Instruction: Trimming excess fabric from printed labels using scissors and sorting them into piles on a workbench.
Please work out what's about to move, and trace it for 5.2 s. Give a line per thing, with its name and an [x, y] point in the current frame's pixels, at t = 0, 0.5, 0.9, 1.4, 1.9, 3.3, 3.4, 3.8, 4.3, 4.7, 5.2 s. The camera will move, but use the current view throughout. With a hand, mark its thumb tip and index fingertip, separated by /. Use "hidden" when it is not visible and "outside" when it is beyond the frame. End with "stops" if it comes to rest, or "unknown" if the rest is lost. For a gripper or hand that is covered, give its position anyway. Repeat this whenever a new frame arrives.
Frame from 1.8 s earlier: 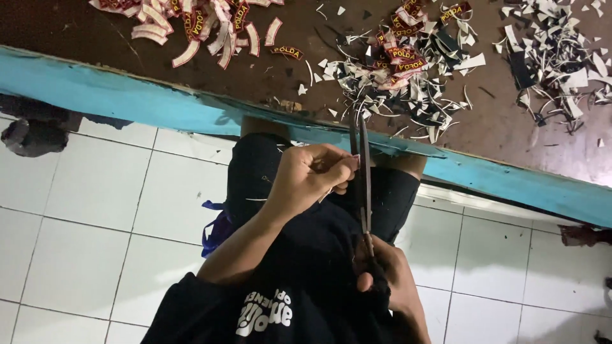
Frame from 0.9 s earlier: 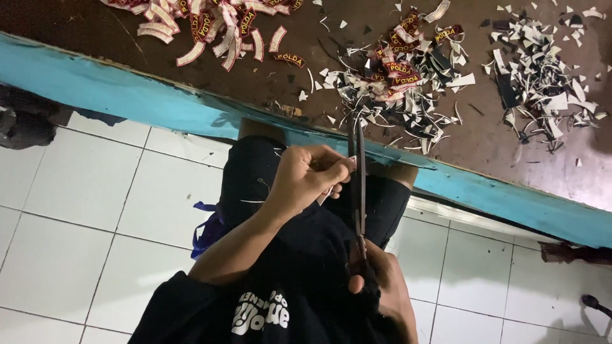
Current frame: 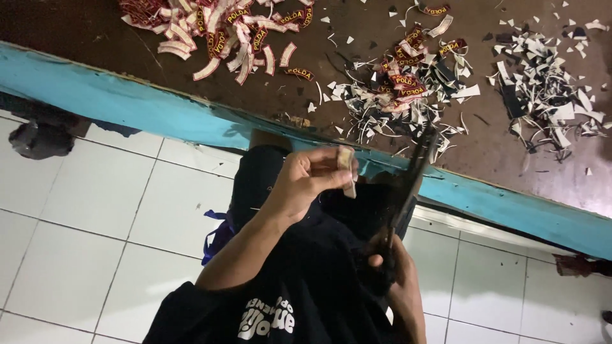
large metal scissors: [392, 220] [368, 226] [360, 227] [356, 229] [358, 224] [369, 222] [368, 224] [365, 227] stops
curved label with white backing: [346, 170] [334, 152] [327, 146] [329, 154] [332, 161] [329, 154] [329, 153] [341, 155] [341, 154] [342, 158] [340, 160]
left hand: [350, 180]/[354, 157] [335, 157]/[338, 140] [340, 162]/[336, 143] [342, 168]/[340, 155] [348, 177]/[347, 164] [338, 169]/[344, 163] [339, 170]/[342, 167] [342, 176]/[345, 164] [342, 179]/[339, 164] [341, 183]/[344, 166] [340, 186]/[342, 171]
right hand: [376, 257]/[370, 253] [353, 271]/[355, 272] [346, 271]/[355, 276] [350, 284]/[351, 281] [352, 278]/[354, 277] [361, 274]/[363, 274] [364, 282]/[363, 271] [371, 288]/[370, 280] [375, 289]/[380, 282] [376, 286]/[378, 278] [375, 285]/[376, 278]

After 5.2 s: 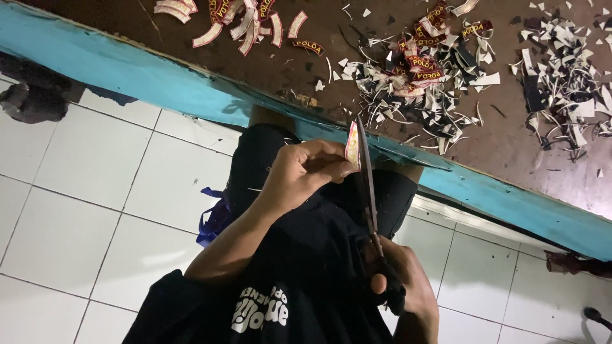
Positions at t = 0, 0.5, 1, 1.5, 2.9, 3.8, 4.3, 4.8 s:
large metal scissors: [371, 220] [372, 220] [370, 217] [368, 213] [369, 210] [369, 208] [372, 207] [378, 201]
curved label with white backing: [352, 146] [354, 148] [356, 147] [358, 147] [362, 159] [363, 168] [366, 172] [368, 176]
left hand: [350, 174]/[353, 158] [353, 173]/[356, 159] [355, 170]/[360, 164] [355, 169]/[359, 157] [353, 173]/[361, 161] [357, 168]/[367, 159] stops
right hand: [380, 281]/[379, 271] [374, 278]/[375, 270] [373, 276]/[373, 265] [362, 267]/[365, 262] [350, 257]/[362, 259] [352, 261]/[364, 257] [350, 258]/[364, 254] [356, 250]/[363, 253]

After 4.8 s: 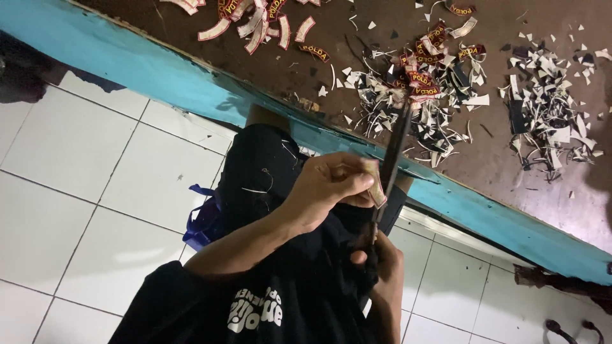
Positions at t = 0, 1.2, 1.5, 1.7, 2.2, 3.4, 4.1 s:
large metal scissors: [379, 208] [361, 222] [355, 225] [357, 225] [362, 222] [361, 223] [356, 223]
curved label with white backing: [375, 183] [350, 145] [349, 143] [348, 138] [350, 144] [356, 161] [355, 159]
left hand: [369, 181]/[374, 172] [349, 164]/[348, 145] [350, 163]/[342, 143] [352, 164]/[344, 146] [355, 166]/[345, 148] [350, 172]/[352, 164] [350, 173]/[356, 165]
right hand: [357, 256]/[360, 259] [351, 272]/[344, 267] [348, 277]/[343, 272] [351, 275]/[345, 270] [356, 275]/[354, 271] [358, 280]/[358, 273] [348, 275]/[351, 270]

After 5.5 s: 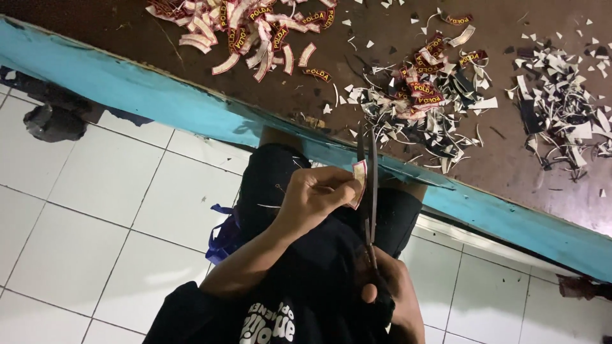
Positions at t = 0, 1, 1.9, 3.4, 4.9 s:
large metal scissors: [370, 233] [371, 235] [378, 230] [369, 204] [369, 200]
curved label with white backing: [360, 183] [353, 194] [359, 201] hidden hidden
curved maroon POLDA label: [317, 74] [317, 74] [317, 74] [327, 67] [295, 36]
left hand: [355, 189]/[362, 187] [350, 181]/[357, 181] [362, 187]/[370, 184] [323, 83]/[326, 65] [384, 55]/[385, 58]
right hand: [366, 286]/[368, 283] [364, 286]/[373, 284] [366, 280]/[378, 279] [357, 234]/[367, 232] [361, 225]/[368, 238]

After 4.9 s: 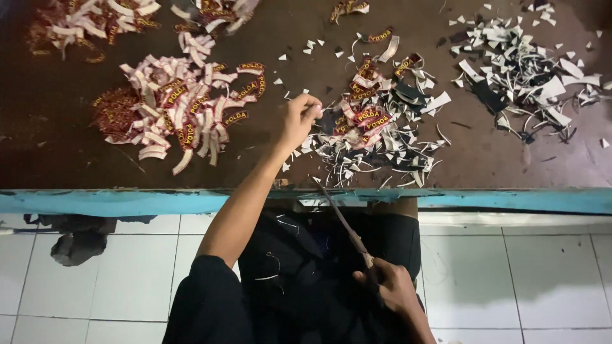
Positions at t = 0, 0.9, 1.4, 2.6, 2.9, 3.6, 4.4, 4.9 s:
black printed fabric piece with white backing: [326, 121] [334, 116] [356, 74] [326, 90] [322, 95] [294, 87] [307, 104] [346, 156]
left hand: [318, 106]/[320, 107] [337, 110]/[336, 105] [343, 96]/[340, 82] [325, 96]/[317, 93] [337, 97]/[324, 84] [294, 104]/[300, 90] [284, 122]/[300, 134] [296, 224]/[328, 145]
right hand: [357, 272]/[370, 283] [356, 275]/[373, 286] [357, 280]/[367, 287] [357, 277]/[369, 282] [357, 269]/[365, 259] [358, 275]/[364, 274] [355, 276]/[360, 279] [357, 277]/[364, 281]

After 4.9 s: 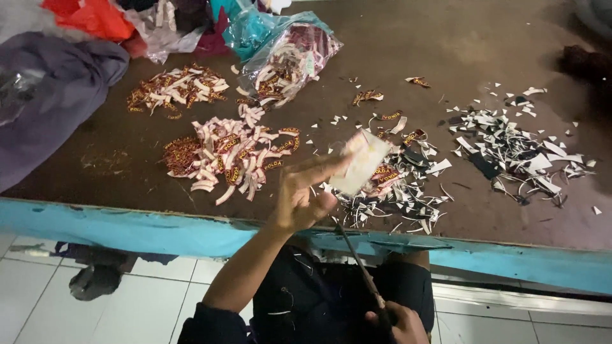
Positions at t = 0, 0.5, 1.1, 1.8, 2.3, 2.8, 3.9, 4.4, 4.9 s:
large metal scissors: [369, 282] [370, 285] [371, 287] [386, 272] [383, 267] stops
black printed fabric piece with white backing: [360, 163] [359, 170] [350, 167] [351, 174] [364, 193] [364, 194] [360, 192] stops
left hand: [326, 198]/[348, 162] [343, 178]/[346, 164] [345, 178]/[345, 164] [353, 189]/[354, 179] [365, 209]/[365, 196] [363, 212]/[366, 203] [368, 209]/[368, 212] [363, 214]/[369, 213] [361, 216]/[366, 222]
right hand: [366, 311]/[372, 319] [365, 311]/[367, 315] [365, 310]/[368, 316] [382, 320]/[379, 320] [380, 316]/[382, 317] [377, 313]/[383, 317] [370, 307]/[380, 313] [369, 311]/[381, 316] [371, 305]/[378, 313]

